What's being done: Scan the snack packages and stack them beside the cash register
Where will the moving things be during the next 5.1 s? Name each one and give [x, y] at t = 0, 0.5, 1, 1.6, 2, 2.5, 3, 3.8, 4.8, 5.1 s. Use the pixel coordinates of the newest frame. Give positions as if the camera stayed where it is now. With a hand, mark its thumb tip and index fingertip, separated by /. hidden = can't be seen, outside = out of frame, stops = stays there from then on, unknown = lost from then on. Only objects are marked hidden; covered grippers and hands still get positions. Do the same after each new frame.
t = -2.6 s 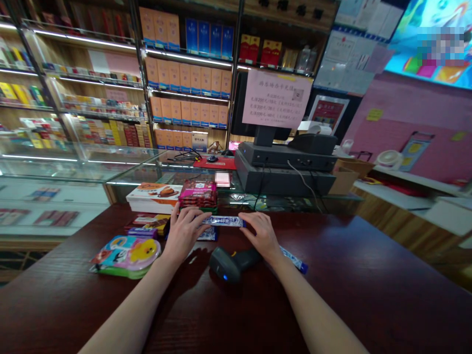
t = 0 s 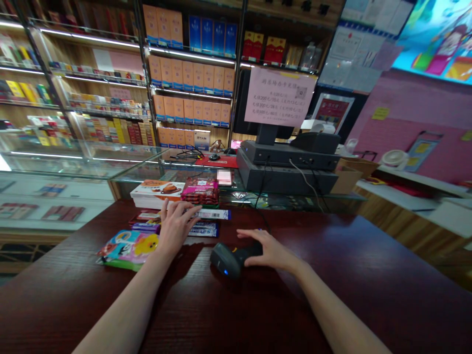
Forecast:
blue and white snack bar: [209, 213] [207, 212] [203, 210] [202, 211] [202, 210] [204, 210] [213, 217] [231, 227] [210, 220] [199, 222]
black handheld barcode scanner: [233, 259] [232, 258] [235, 238] [240, 239] [237, 248] [234, 259] stops
left hand: [197, 216]/[201, 207] [196, 215]/[199, 205] [192, 213]/[195, 203] [192, 212]/[194, 203] [192, 212]/[196, 203] [194, 212]/[196, 203] [201, 218]/[206, 208] [216, 225]/[224, 218] [203, 221]/[209, 212] [191, 220]/[198, 214]
right hand: [244, 265]/[237, 232] [244, 265]/[231, 243] [243, 247]/[236, 222] [249, 249]/[242, 223] [245, 256]/[237, 229] [245, 266]/[230, 241] [249, 228]/[243, 219] [245, 226]/[238, 228] [228, 225]/[225, 217] [217, 227]/[215, 217]

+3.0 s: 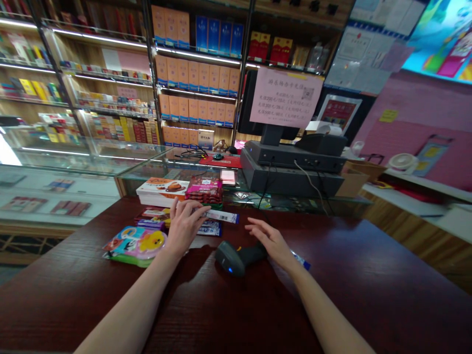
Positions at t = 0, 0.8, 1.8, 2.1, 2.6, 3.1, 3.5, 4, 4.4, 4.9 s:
blue and white snack bar: [218, 215] [235, 226] [215, 219] [203, 220] [201, 222] [201, 223] [201, 223] [200, 223] [199, 224] [203, 224]
left hand: [205, 216]/[210, 207] [220, 224]/[228, 217] [207, 220]/[213, 210] [195, 218]/[202, 213] [194, 217]/[194, 217] [193, 219]/[195, 220] [194, 219]/[194, 222] [191, 218]/[192, 221] [186, 215]/[190, 217] [201, 218]/[208, 216]
right hand: [253, 228]/[247, 219] [249, 226]/[241, 227] [231, 224]/[229, 216] [221, 226]/[218, 216] [217, 226]/[217, 221] [218, 226]/[217, 223] [218, 226]/[217, 225] [217, 226]/[217, 224] [220, 223]/[218, 223] [236, 227]/[229, 224]

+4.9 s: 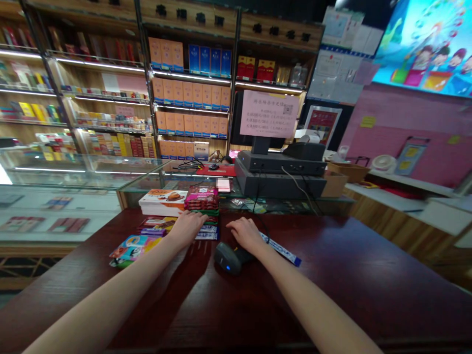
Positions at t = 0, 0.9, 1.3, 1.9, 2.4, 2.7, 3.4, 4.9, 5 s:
blue and white snack bar: [280, 249] [274, 245] [279, 244] [284, 237] [277, 231] [263, 225] [236, 220] [224, 220] [224, 219]
left hand: [200, 223]/[206, 222] [247, 229]/[250, 226] [265, 238]/[266, 232] [274, 243]/[281, 228] [267, 232]/[270, 226] [255, 228]/[258, 221] [226, 222]/[230, 215] [210, 223]/[213, 213] [210, 222]/[213, 215]
right hand: [233, 230]/[227, 228] [273, 240]/[266, 234] [275, 244]/[270, 235] [296, 242]/[287, 231] [283, 235]/[276, 224] [271, 230]/[264, 220] [245, 225]/[240, 214] [246, 224]/[241, 217] [246, 223]/[241, 217]

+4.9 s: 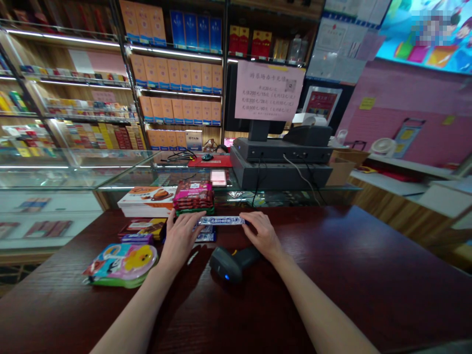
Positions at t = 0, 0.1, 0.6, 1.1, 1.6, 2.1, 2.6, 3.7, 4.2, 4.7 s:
blue and white snack bar: [220, 220] [220, 219] [223, 222] [223, 224] [220, 223] [214, 220] [209, 219] [204, 214] stops
black handheld barcode scanner: [232, 264] [232, 264] [232, 264] [232, 264] [232, 264] [232, 264] [234, 261] [242, 239] [242, 240] [242, 254]
left hand: [203, 225]/[206, 213] [203, 224]/[206, 215] [203, 222]/[207, 212] [206, 227]/[210, 214] [202, 227]/[207, 215] [194, 225]/[199, 214] [191, 224]/[196, 213] [184, 220]/[188, 209] stops
right hand: [245, 224]/[238, 216] [245, 223]/[239, 217] [246, 218]/[240, 216] [245, 219]/[240, 216] [246, 220]/[242, 217] [245, 227]/[239, 226] [250, 269]/[231, 244] [250, 253]/[243, 225] [251, 252]/[244, 225] [251, 264]/[240, 233]

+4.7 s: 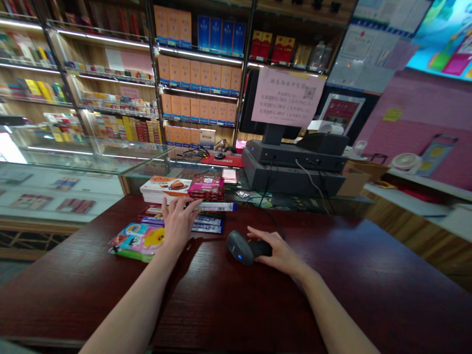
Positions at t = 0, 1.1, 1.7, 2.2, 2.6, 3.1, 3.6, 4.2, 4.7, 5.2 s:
blue and white snack bar: [215, 206] [226, 215] [229, 218] [227, 216] [224, 214] [216, 215] [207, 213] [206, 223] stops
left hand: [196, 210]/[201, 200] [207, 214]/[212, 205] [213, 217]/[218, 210] [214, 219]/[217, 213] [209, 219]/[215, 213] [207, 220]/[209, 209] [195, 217]/[199, 210] [189, 223]/[191, 221] stops
right hand: [256, 257]/[248, 228] [253, 212]/[248, 211] [241, 217]/[238, 218] [243, 214]/[241, 211] [240, 213]/[240, 210] [234, 217]/[231, 214] [227, 219]/[219, 214] [220, 229]/[215, 224] [217, 233]/[212, 226] [216, 235]/[210, 226]

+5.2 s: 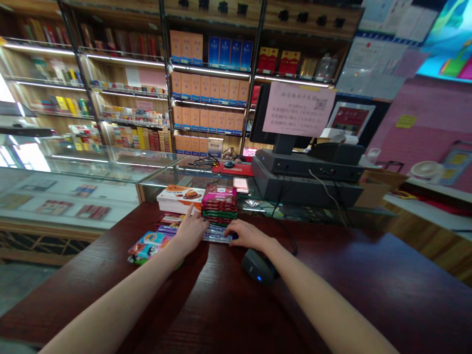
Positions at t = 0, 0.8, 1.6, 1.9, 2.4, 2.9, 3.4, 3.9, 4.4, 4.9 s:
blue and white snack bar: [216, 235] [206, 235] stops
left hand: [201, 230]/[206, 232] [216, 232]/[221, 227] [232, 236]/[238, 229] [247, 204]/[253, 196] [248, 201]/[252, 203] [236, 234]/[238, 232] stops
right hand: [230, 247]/[224, 237] [243, 237]/[238, 236] [275, 239]/[270, 239] [274, 239]/[269, 240] [274, 240]/[269, 240] [270, 229]/[263, 227] [250, 190]/[240, 183] [249, 192]/[240, 186] [257, 186]/[242, 172] [266, 226]/[252, 222]

